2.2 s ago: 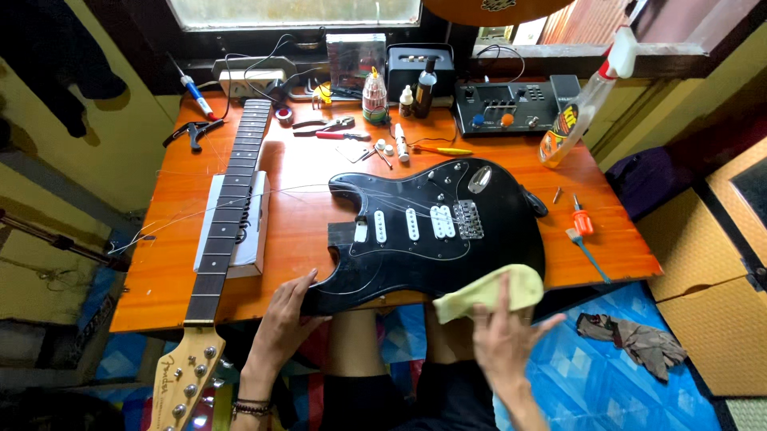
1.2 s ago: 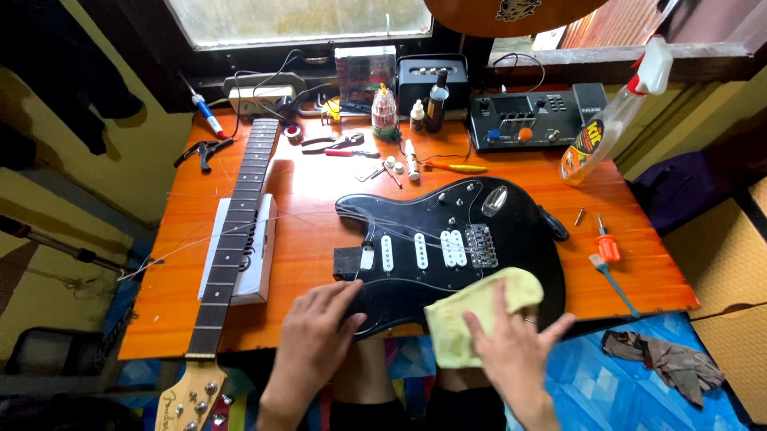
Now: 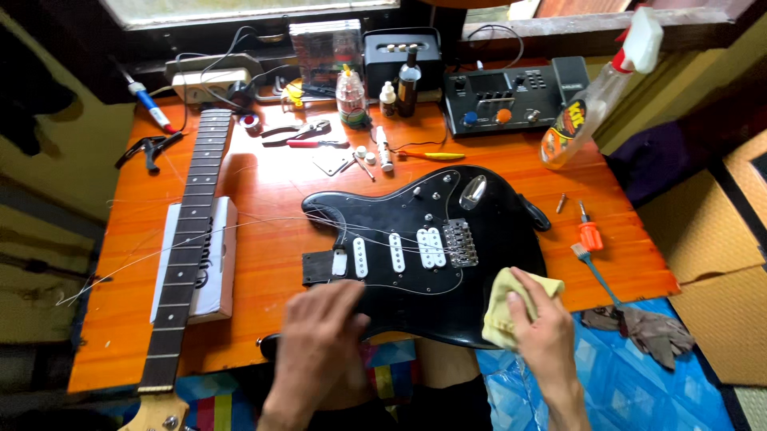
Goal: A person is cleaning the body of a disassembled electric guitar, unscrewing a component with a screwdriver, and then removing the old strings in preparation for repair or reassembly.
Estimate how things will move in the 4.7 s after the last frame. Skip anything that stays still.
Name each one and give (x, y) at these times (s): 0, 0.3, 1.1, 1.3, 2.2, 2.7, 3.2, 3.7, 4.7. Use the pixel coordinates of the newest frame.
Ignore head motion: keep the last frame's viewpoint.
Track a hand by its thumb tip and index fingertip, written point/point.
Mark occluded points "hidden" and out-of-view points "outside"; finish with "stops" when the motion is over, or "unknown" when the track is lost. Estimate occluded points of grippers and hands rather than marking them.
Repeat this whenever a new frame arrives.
yellow cleaning cloth: (518, 305) (519, 299) (513, 282) stops
bunch of metal guitar strings: (278, 218) (278, 218) (278, 218) (278, 218) (279, 210) (287, 210) stops
left hand: (364, 320)/(358, 283) (273, 289)/(242, 265) (307, 246)/(298, 236) (302, 239)/(290, 217) (308, 223)/(300, 211) (312, 223)/(303, 212) (311, 221)/(307, 213) (312, 221)/(313, 212) (311, 218)/(318, 210)
right hand: (514, 297)/(517, 270) (510, 291)/(518, 257) (512, 304)/(529, 268) (450, 308)/(456, 280) (322, 228)/(331, 224) (321, 224)/(323, 216) (316, 224)/(316, 218) (317, 218)/(316, 217) (309, 222)/(309, 219)

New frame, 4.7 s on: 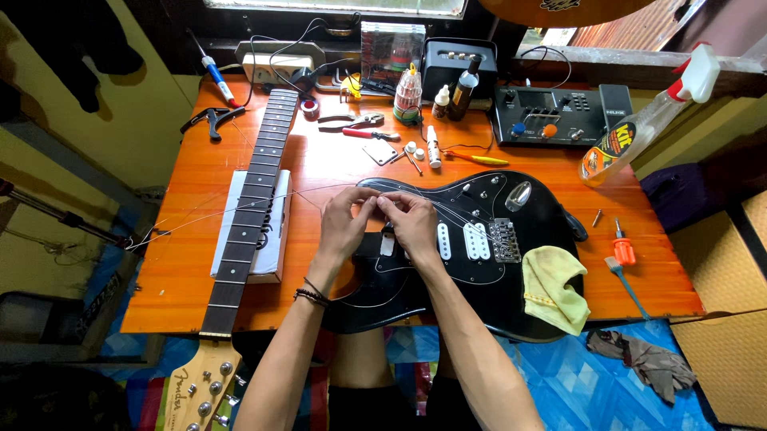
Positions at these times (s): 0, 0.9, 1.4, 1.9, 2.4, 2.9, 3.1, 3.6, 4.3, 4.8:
left hand: (375, 199)/(381, 193) (375, 195)/(381, 194) (373, 193)/(378, 193) (374, 193)/(380, 197) (377, 195)/(383, 199) (380, 197)/(386, 200) (378, 198)/(383, 199) (382, 196)/(388, 200) (376, 196)/(380, 199) (352, 221)/(365, 232)
right hand: (377, 201)/(375, 198) (385, 207)/(381, 203) (387, 204)/(382, 197) (384, 206)/(381, 199) (390, 199)/(381, 200) (380, 200)/(380, 207) (383, 199)/(382, 212) (391, 195)/(388, 205) (391, 206)/(381, 207) (403, 205)/(386, 201)

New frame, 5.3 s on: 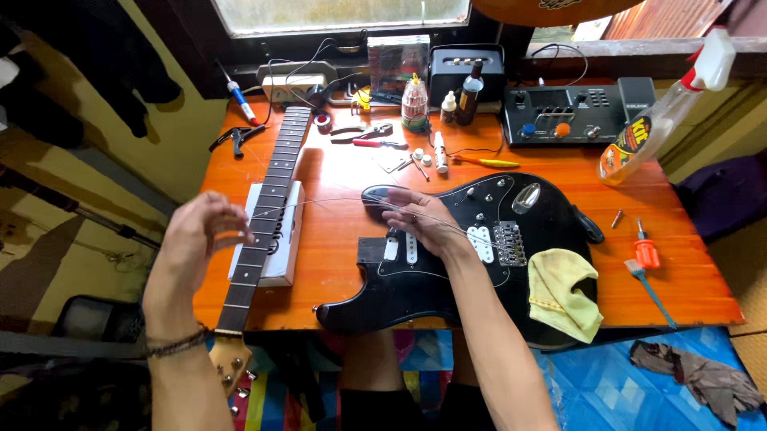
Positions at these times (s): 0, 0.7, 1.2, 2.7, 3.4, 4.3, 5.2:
bunch of metal guitar strings: (354, 200) (357, 202) (357, 202) (399, 174) (410, 163) (473, 119) (525, 92)
left hand: (221, 205)/(228, 213) (132, 133)/(138, 137) (152, 189)/(163, 195) (415, 199)/(425, 130) (402, 172)/(406, 165) (402, 143)/(399, 154) (449, 112)/(433, 129)
right hand: (401, 213)/(389, 193) (413, 268)/(412, 241) (420, 258)/(437, 183) (421, 185)/(411, 169) (428, 173)/(425, 181) (524, 141)/(514, 140) (579, 132)/(571, 143)

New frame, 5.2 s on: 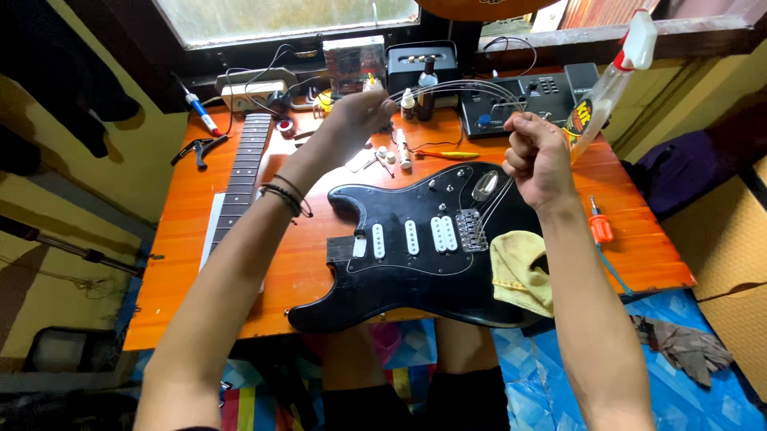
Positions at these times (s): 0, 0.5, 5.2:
bunch of metal guitar strings: (461, 85) (485, 65) (616, 145)
left hand: (393, 109)/(381, 127) (415, 66)/(399, 82) (513, 241)/(500, 182)
right hand: (516, 119)/(509, 130) (528, 125)/(521, 136) outside

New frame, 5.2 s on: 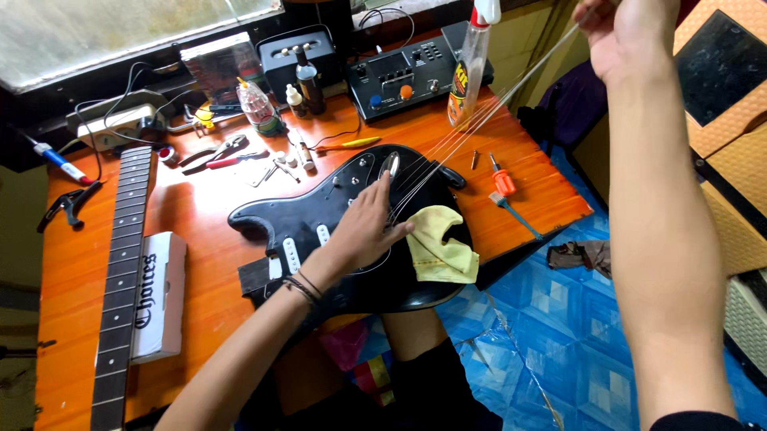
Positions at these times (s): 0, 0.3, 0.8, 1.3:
bunch of metal guitar strings: (497, 105) (498, 135) (490, 148) (472, 134)
left hand: (415, 230)/(390, 172) (420, 211)/(413, 175) (441, 199)/(430, 192) (435, 185)/(423, 189)
right hand: outside (613, 35)/(602, 39) (552, 118)/(545, 127) (523, 121)/(518, 146)

